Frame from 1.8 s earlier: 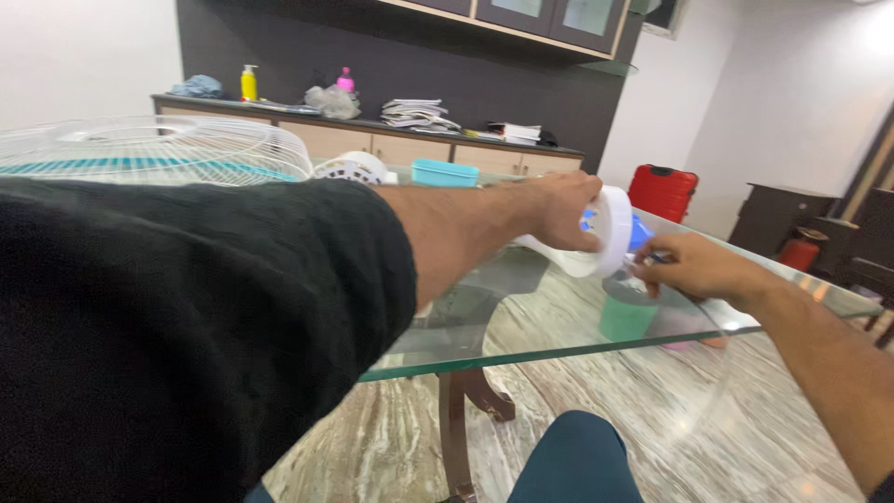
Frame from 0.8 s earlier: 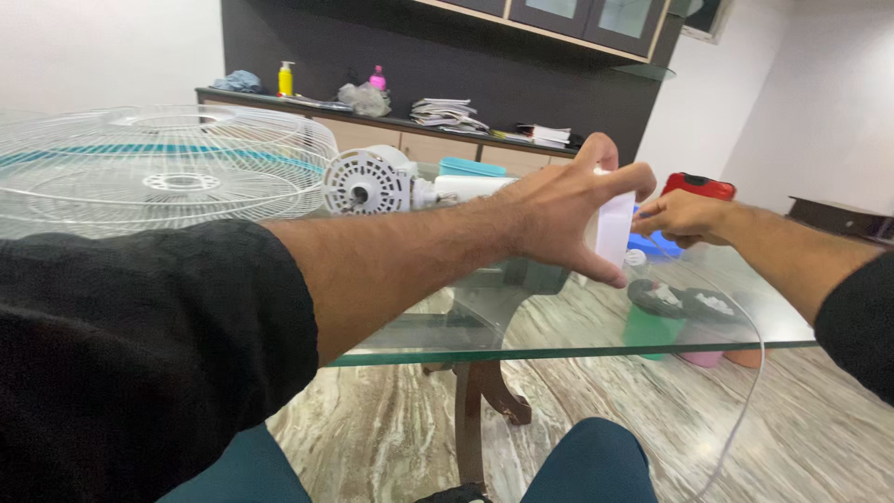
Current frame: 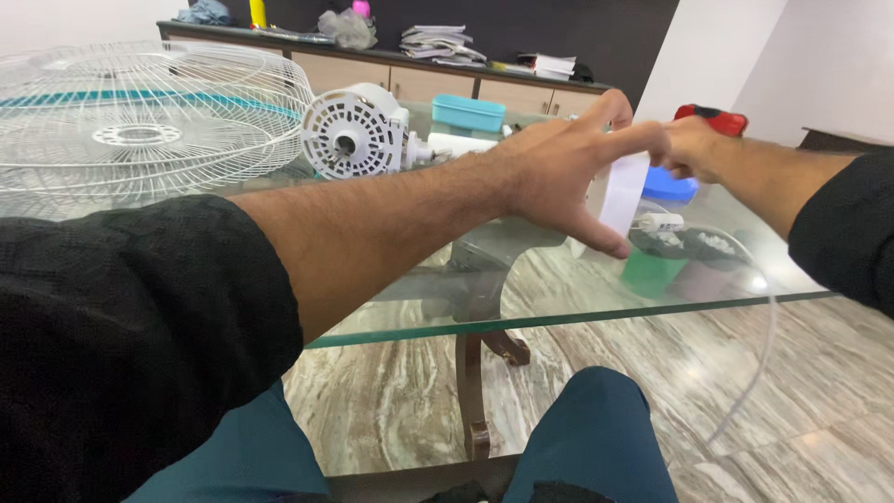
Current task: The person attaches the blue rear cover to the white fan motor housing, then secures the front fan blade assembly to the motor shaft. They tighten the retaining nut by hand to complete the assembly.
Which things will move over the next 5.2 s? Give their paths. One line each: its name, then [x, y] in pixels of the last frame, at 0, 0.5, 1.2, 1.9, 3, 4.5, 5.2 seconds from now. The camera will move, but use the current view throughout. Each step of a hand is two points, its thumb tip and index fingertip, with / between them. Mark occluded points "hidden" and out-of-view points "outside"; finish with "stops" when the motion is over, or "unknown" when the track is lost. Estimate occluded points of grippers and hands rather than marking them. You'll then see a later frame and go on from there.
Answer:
white fan body with motor and stand: [461, 145] [462, 157] [447, 144] [451, 152] [462, 159] [461, 150] [452, 118]
round blue plastic fan base cover: [668, 183] [667, 175] [678, 85] [658, 149] [647, 163] [642, 159] [672, 70]
small blue screwdriver: hidden hidden hidden [726, 215] [762, 241] hidden hidden
left hand: [608, 256]/[656, 158] [619, 258]/[658, 156] [621, 224]/[647, 124] [607, 234]/[632, 149] [610, 234]/[631, 146] [600, 234]/[626, 148] [618, 163]/[623, 65]
right hand: [641, 141]/[647, 152] [649, 195]/[676, 189] [704, 160]/[715, 148] [658, 150]/[685, 135] [688, 184]/[720, 203] [638, 171]/[642, 155] [673, 107]/[686, 115]

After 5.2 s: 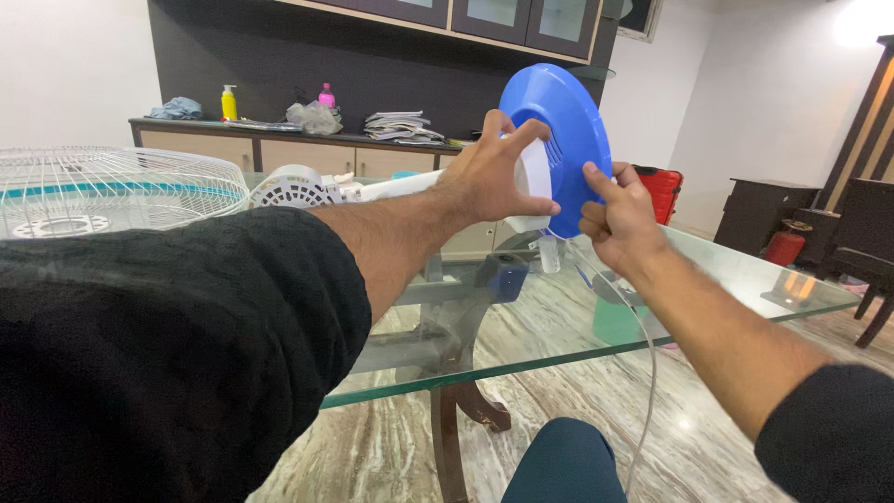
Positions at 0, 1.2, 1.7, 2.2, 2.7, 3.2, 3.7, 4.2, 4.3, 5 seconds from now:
white fan body with motor and stand: [405, 186] [415, 213] [382, 209] [347, 190] [352, 188] [400, 193] [403, 198] [395, 208] stops
round blue plastic fan base cover: [566, 147] [542, 163] [528, 163] [566, 134] [543, 133] [519, 158] [507, 174] [532, 187] [534, 188] [534, 175]
left hand: [550, 216]/[544, 137] [498, 160]/[521, 186] [494, 125]/[525, 191] [470, 90]/[476, 162] [474, 87]/[503, 157] [483, 118]/[520, 172] [540, 164]/[489, 174] [544, 174]/[476, 183] [545, 155]/[478, 186] [469, 123]/[519, 177]
right hand: [591, 167]/[603, 173] [563, 204]/[575, 207] [552, 210]/[564, 212] [594, 155]/[595, 165] [572, 157]/[579, 167] [532, 198]/[541, 207] [534, 207]/[533, 211] [554, 217]/[553, 226] [553, 218]/[549, 228] [532, 187]/[510, 210]

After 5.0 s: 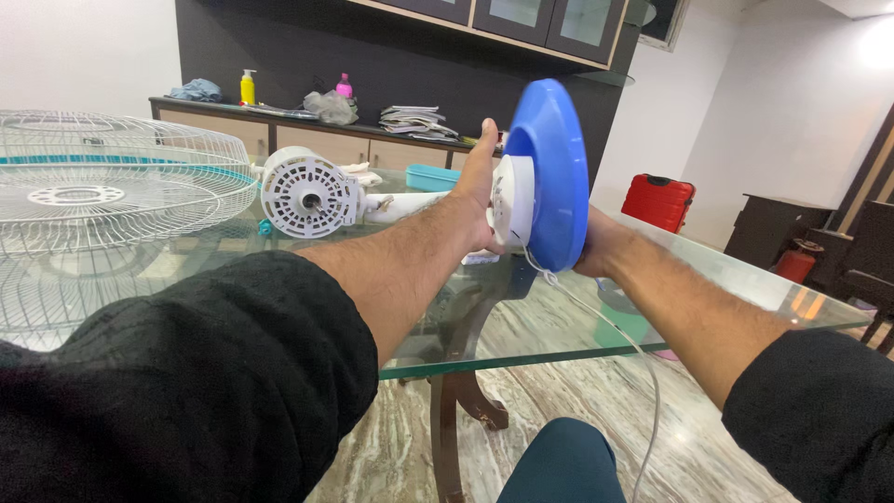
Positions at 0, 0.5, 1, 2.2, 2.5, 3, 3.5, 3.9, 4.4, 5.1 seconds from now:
white fan body with motor and stand: [405, 205] [406, 205] [372, 190] [500, 189] [521, 156] [504, 198] [469, 201] [491, 178] [406, 186] [434, 198]
round blue plastic fan base cover: [550, 175] [551, 178] [563, 175] [568, 174] [569, 171] [558, 177] [550, 171] [534, 170] [511, 171] [509, 173]
left hand: [484, 120]/[530, 177] [509, 143]/[521, 170] [527, 151]/[507, 152] [575, 136]/[531, 113] [545, 184]/[519, 126] [550, 163]/[501, 130] [532, 152]/[505, 122] [508, 142]/[474, 111] [529, 120]/[476, 146] [429, 179]/[421, 204]
right hand: [543, 188]/[520, 210] [533, 200]/[513, 218] [545, 187]/[531, 207] [541, 211]/[526, 212] [542, 199]/[529, 208] [533, 194]/[515, 204] [529, 207]/[514, 211] [517, 206]/[505, 209] [510, 190]/[497, 208] [508, 207]/[501, 222]

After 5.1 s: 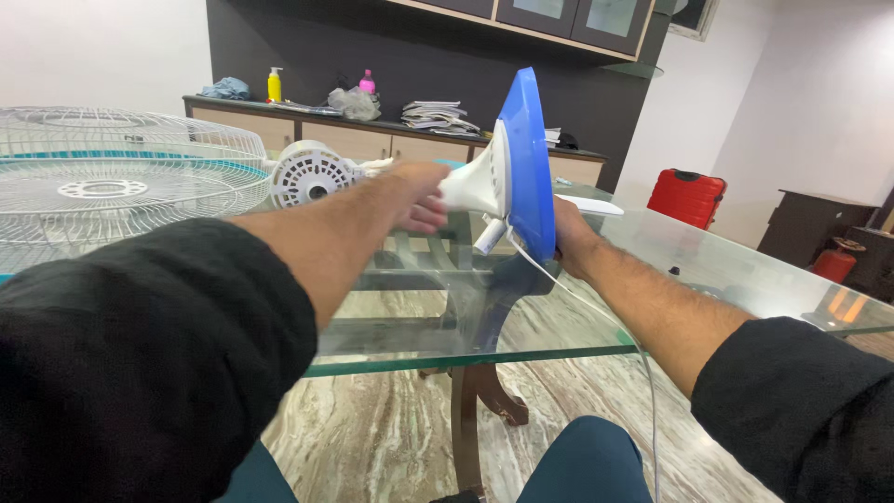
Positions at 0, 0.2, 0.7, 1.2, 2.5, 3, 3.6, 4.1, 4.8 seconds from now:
white fan body with motor and stand: [454, 189] [435, 190] [432, 192] [449, 161] [454, 183] stops
round blue plastic fan base cover: [529, 165] [538, 165] [532, 167] [554, 169] [607, 169] stops
small blue screwdriver: hidden hidden hidden hidden [628, 277] [628, 277] [628, 277] [640, 281] [648, 42]
left hand: [450, 170]/[442, 195] [376, 124]/[350, 130] [354, 114]/[340, 128] [354, 128]/[354, 146] [341, 158]/[320, 203] [344, 151]/[306, 140] [325, 127]/[309, 132] [331, 96]/[315, 106] [304, 275]/[285, 284]
right hand: [528, 199]/[520, 214] [532, 196]/[524, 210] [531, 193]/[520, 205] [568, 173]/[527, 192] [560, 151]/[540, 162] [589, 155]/[570, 164] [588, 205]/[582, 207] [598, 257]/[621, 260] outside/[668, 4]

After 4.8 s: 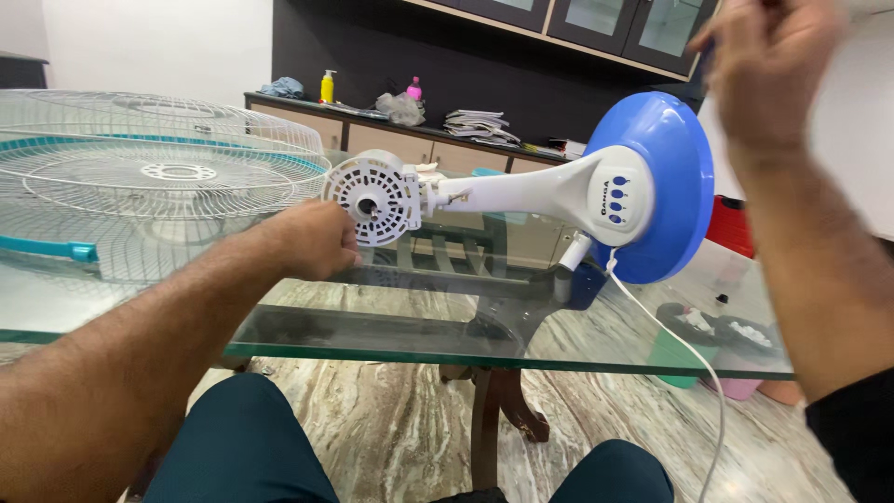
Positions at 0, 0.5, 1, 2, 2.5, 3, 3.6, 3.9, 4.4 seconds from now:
round blue plastic fan base cover: [657, 187] [657, 187] [657, 187] [651, 178] [639, 176] [643, 174] [643, 175] [645, 176] [649, 181]
small blue screwdriver: [707, 60] [507, 234] [498, 213] hidden hidden hidden hidden hidden hidden
left hand: [354, 263]/[336, 271] [424, 162]/[425, 166] [467, 217]/[471, 219] [465, 208]/[467, 209] [463, 206]/[468, 216] [463, 202]/[466, 213] [466, 200]/[466, 217] [469, 207]/[468, 223] [473, 216]/[470, 230]
right hand: [743, 14]/[730, 23] [503, 194]/[502, 195] [497, 216]/[490, 211] [475, 233]/[476, 236] [477, 227]/[478, 231] [475, 231]/[475, 236] [475, 230]/[474, 236] [476, 231]/[476, 236] [475, 236]/[473, 242]

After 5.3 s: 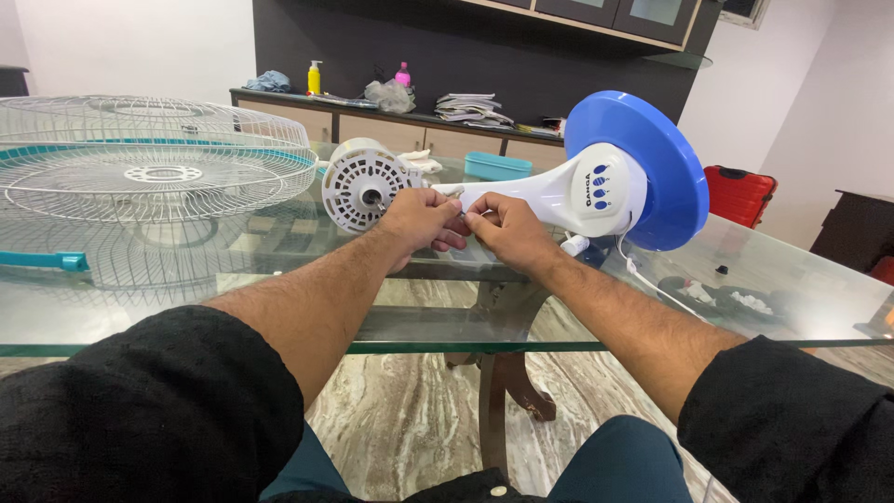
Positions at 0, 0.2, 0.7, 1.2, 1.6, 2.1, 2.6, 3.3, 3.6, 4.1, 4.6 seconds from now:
white fan body with motor and stand: [494, 193] [496, 192] [495, 192] [500, 193] [494, 192] [479, 200] [539, 198] [536, 203] stops
round blue plastic fan base cover: [645, 170] [645, 171] [645, 171] [646, 170] [643, 171] [647, 172] [657, 173] [678, 176] stops
left hand: [458, 203]/[460, 215] [459, 205]/[460, 222] [455, 204]/[461, 220] [462, 207]/[462, 229] [455, 203]/[464, 225] [402, 87]/[385, 88] [413, 158]/[401, 147] [429, 145]/[428, 162] [445, 138]/[419, 152] [428, 154]/[426, 161] [431, 148]/[425, 157]
right hand: [469, 219]/[470, 224] [468, 223]/[471, 226] [473, 224]/[472, 220] [465, 227]/[469, 219] [462, 219]/[466, 214] [478, 202]/[481, 204] [469, 199]/[469, 200] [436, 182]/[439, 186] stops

